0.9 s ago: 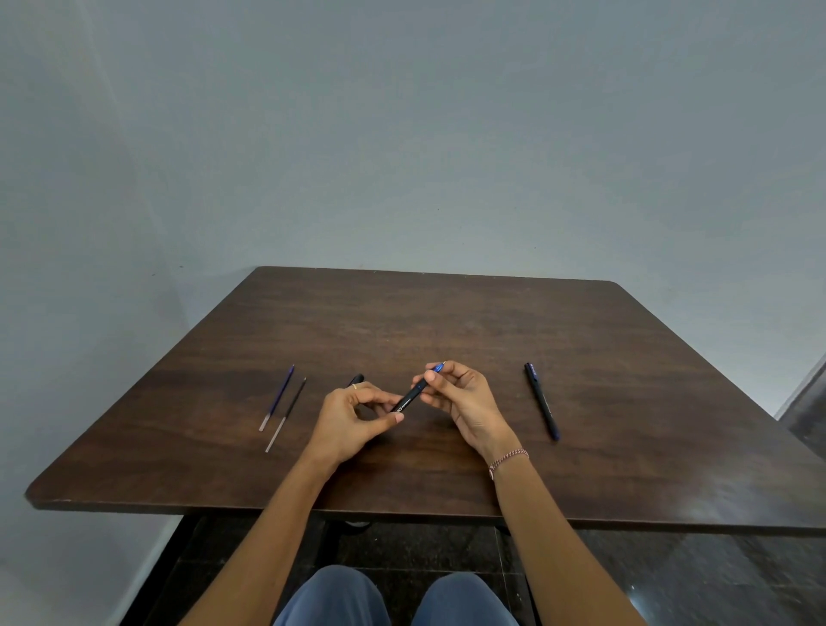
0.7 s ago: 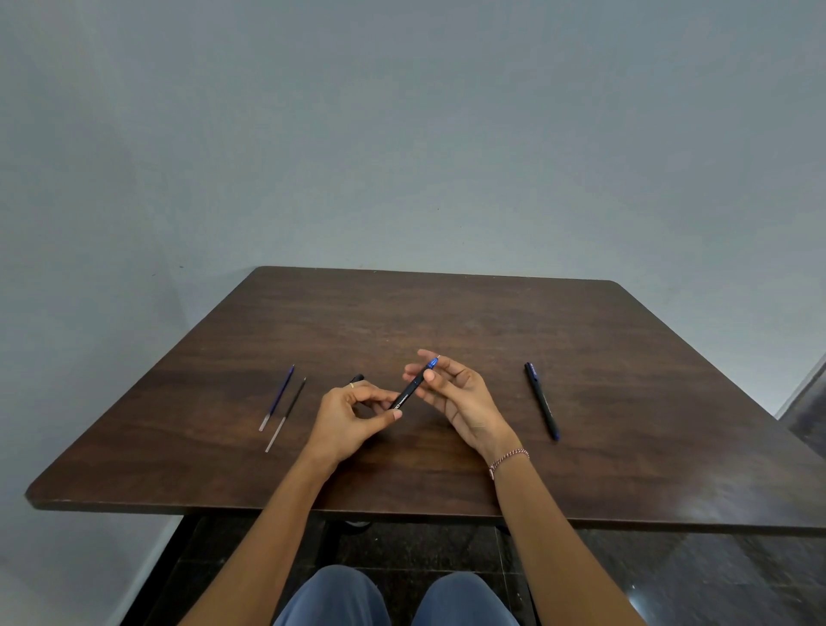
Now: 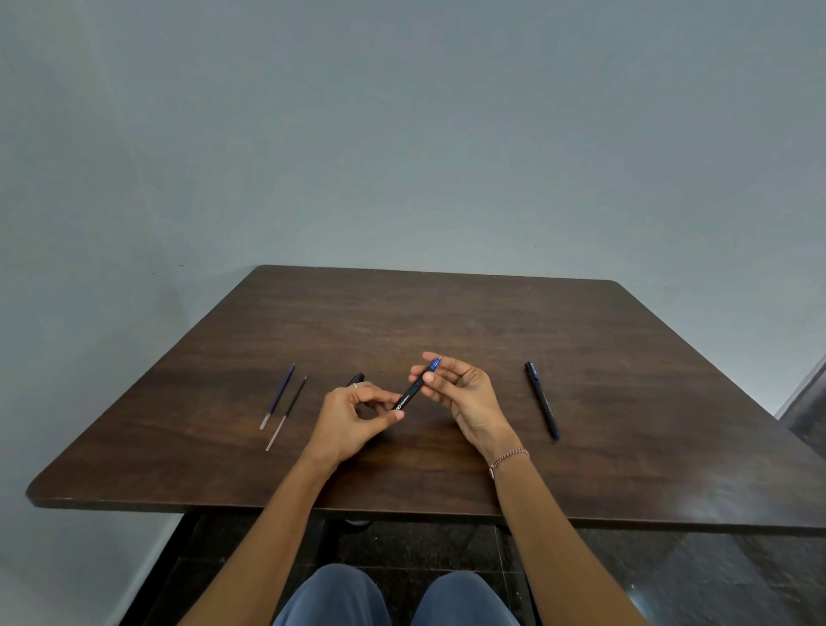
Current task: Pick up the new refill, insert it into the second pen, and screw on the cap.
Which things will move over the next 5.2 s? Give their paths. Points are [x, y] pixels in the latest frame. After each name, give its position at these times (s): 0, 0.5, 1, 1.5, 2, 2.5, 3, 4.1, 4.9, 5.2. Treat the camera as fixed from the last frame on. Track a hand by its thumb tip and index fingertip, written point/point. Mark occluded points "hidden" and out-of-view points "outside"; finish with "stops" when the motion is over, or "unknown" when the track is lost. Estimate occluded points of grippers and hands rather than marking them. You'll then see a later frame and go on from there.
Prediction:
black pen with blue tip: [410, 394] [346, 362] [346, 361] [359, 369] [389, 386] [405, 400] [406, 398] [399, 396] [422, 379] [424, 385]
black pen cap with blue clip: [356, 379] [356, 379] [368, 382] [378, 385] [441, 356] [450, 348] [452, 349] [420, 359] [445, 348] [446, 352]
left hand: [400, 416]/[403, 395] [349, 375]/[342, 363] [353, 376]/[341, 361] [366, 382]/[356, 367] [389, 402]/[388, 385] [399, 418]/[402, 401] [399, 417]/[404, 399] [402, 413]/[400, 393] [401, 419]/[402, 398] [404, 426]/[404, 406]
right hand: [424, 377]/[423, 355] [413, 371]/[409, 361] [350, 384]/[356, 384] [376, 393]/[382, 388] [446, 354]/[453, 337] [452, 350]/[459, 338] [440, 356]/[460, 335] [399, 380]/[429, 347] [420, 363]/[453, 337] [423, 365]/[454, 342]

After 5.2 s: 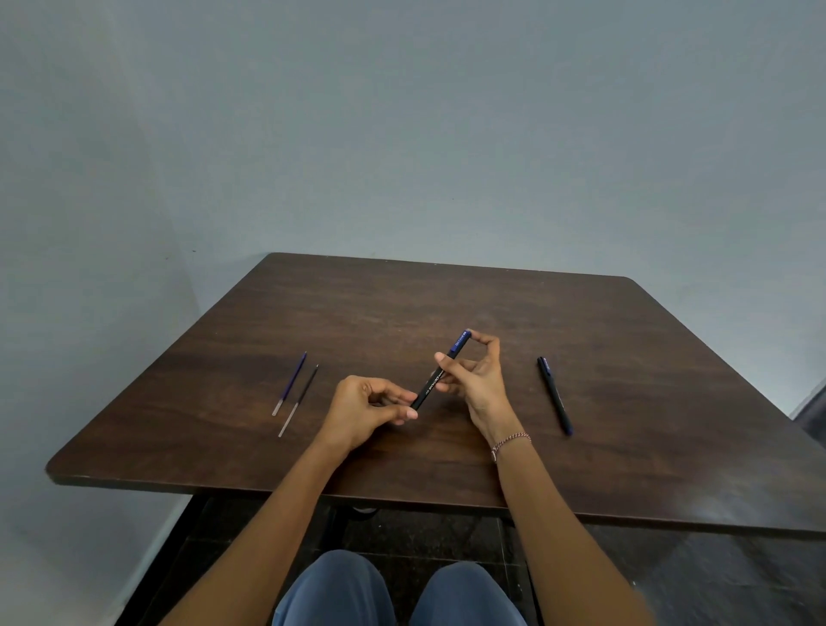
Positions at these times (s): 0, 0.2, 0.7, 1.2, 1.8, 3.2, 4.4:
black pen with blue tip: [436, 377] [436, 377] [434, 378] [432, 378] [439, 379] [545, 393] [546, 399]
black pen cap with blue clip: [460, 345] [458, 345] [451, 345] [447, 343] [464, 350] [539, 359] [538, 364]
left hand: [415, 417]/[416, 397] [414, 414]/[415, 395] [419, 420]/[415, 399] [420, 423]/[409, 410] [414, 417]/[420, 391] [562, 435]/[546, 426] [565, 433]/[549, 427]
right hand: [435, 357]/[467, 335] [434, 357]/[466, 337] [460, 333]/[455, 336] [454, 339]/[452, 333] [452, 344]/[470, 338] [562, 327]/[535, 349] [553, 332]/[532, 353]

